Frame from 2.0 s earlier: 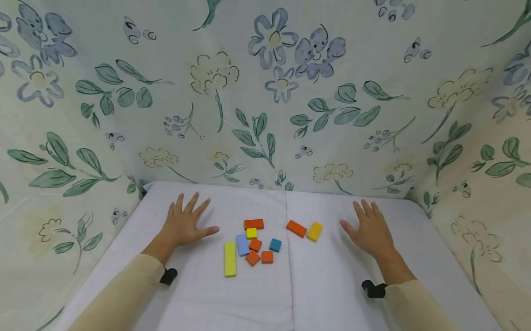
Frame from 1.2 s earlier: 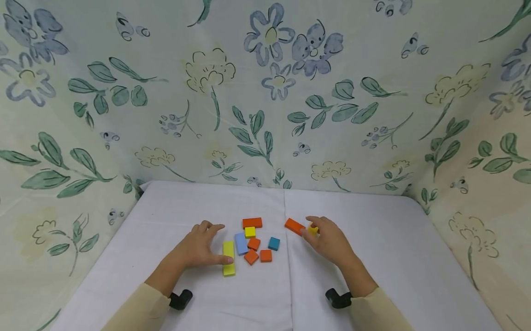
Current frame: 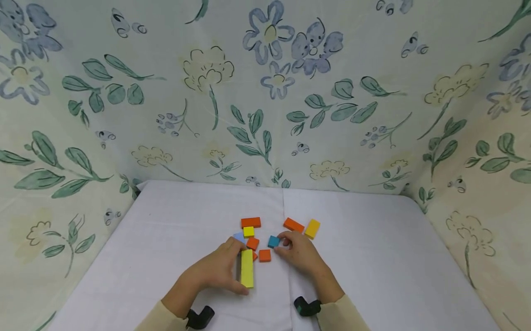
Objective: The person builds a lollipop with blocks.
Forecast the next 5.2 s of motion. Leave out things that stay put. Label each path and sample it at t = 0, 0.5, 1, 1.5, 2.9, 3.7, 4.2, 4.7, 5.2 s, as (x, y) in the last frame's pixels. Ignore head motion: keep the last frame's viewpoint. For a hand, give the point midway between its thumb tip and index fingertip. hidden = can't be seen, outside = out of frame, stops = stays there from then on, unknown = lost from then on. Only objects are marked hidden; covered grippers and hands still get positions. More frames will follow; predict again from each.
long yellow-green block: (247, 268) (277, 288) (277, 286) (278, 282) (276, 271) stops
orange square block: (255, 257) (255, 257) (255, 257) (255, 257) (249, 255) (249, 255) (246, 251) stops
left hand: (253, 271) (283, 291) (284, 289) (285, 283) (282, 275) (281, 271) (277, 263) (283, 259) (283, 258)
right hand: (279, 246) (280, 244) (279, 243) (279, 242) (280, 246) (283, 244) (303, 230) stops

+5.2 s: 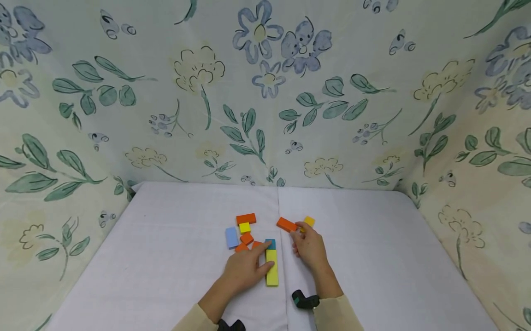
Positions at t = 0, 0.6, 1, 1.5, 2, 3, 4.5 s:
orange rectangular block: (287, 225) (281, 233) (275, 237) (271, 238) stops
orange square block: (257, 246) (257, 246) (257, 246) (257, 246) (257, 246) (258, 247) (271, 227)
left hand: (278, 256) (277, 258) (277, 259) (277, 260) (277, 260) (260, 252) (273, 228)
right hand: (297, 229) (292, 233) (285, 240) stops

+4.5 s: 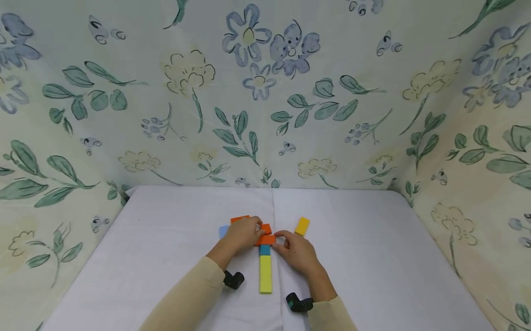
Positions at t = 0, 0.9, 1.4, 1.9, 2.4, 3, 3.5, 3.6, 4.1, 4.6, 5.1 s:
orange square block: (234, 251) (234, 251) (234, 251) (229, 248) (233, 252) (234, 253) (253, 232) (255, 228) (260, 229) stops
left hand: (267, 230) (271, 228) (244, 235) (232, 254) (232, 256) (236, 257) (254, 235) (256, 231) (261, 230) stops

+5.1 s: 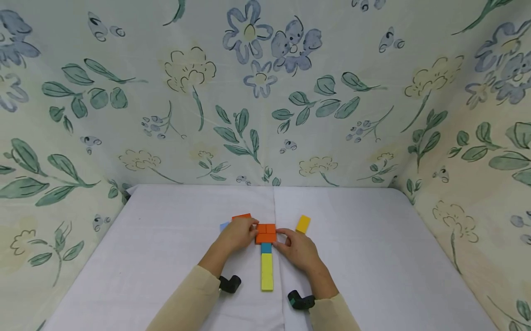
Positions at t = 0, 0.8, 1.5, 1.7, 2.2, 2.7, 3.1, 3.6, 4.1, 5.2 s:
golden yellow rectangular block: (303, 224) (303, 224) (302, 224) (302, 224) (298, 225) (284, 225) (280, 224) stops
left hand: (263, 228) (267, 237) stops
right hand: (279, 239) (279, 239) (308, 226) (312, 226) (305, 228) (290, 227) (286, 227) stops

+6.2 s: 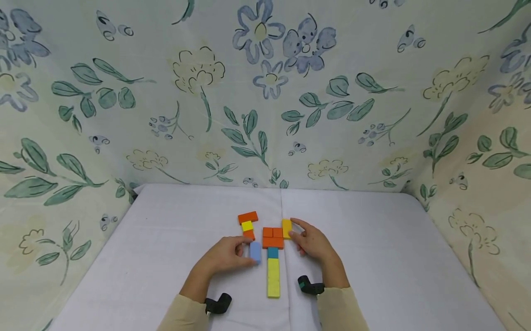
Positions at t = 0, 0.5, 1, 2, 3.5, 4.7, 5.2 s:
orange rectangular block: (248, 217) (246, 205) stops
orange square block: (249, 235) (247, 222) (247, 220) (247, 220) (251, 222) (278, 223) (277, 223)
light blue rectangular block: (256, 252) (257, 234) (258, 227) stops
yellow square block: (246, 225) (245, 214) stops
left hand: (259, 254) (259, 237) (262, 233) (262, 233) (254, 225) (279, 224) (272, 216)

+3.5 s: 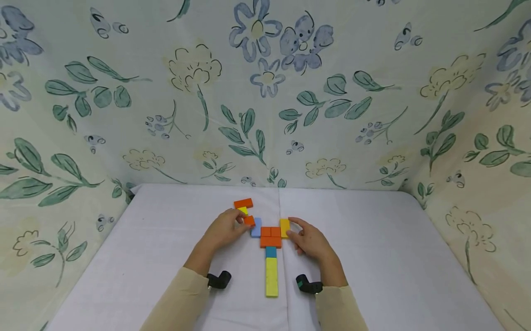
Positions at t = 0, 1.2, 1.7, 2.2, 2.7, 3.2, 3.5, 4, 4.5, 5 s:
orange square block: (249, 222) (276, 223) stops
yellow square block: (243, 211) (243, 211) (243, 212) (243, 213) (238, 216) (242, 215) (258, 216) (266, 220) stops
left hand: (252, 225) (277, 223) (270, 215) (247, 215) (241, 218) (244, 217) (261, 218) (268, 222) stops

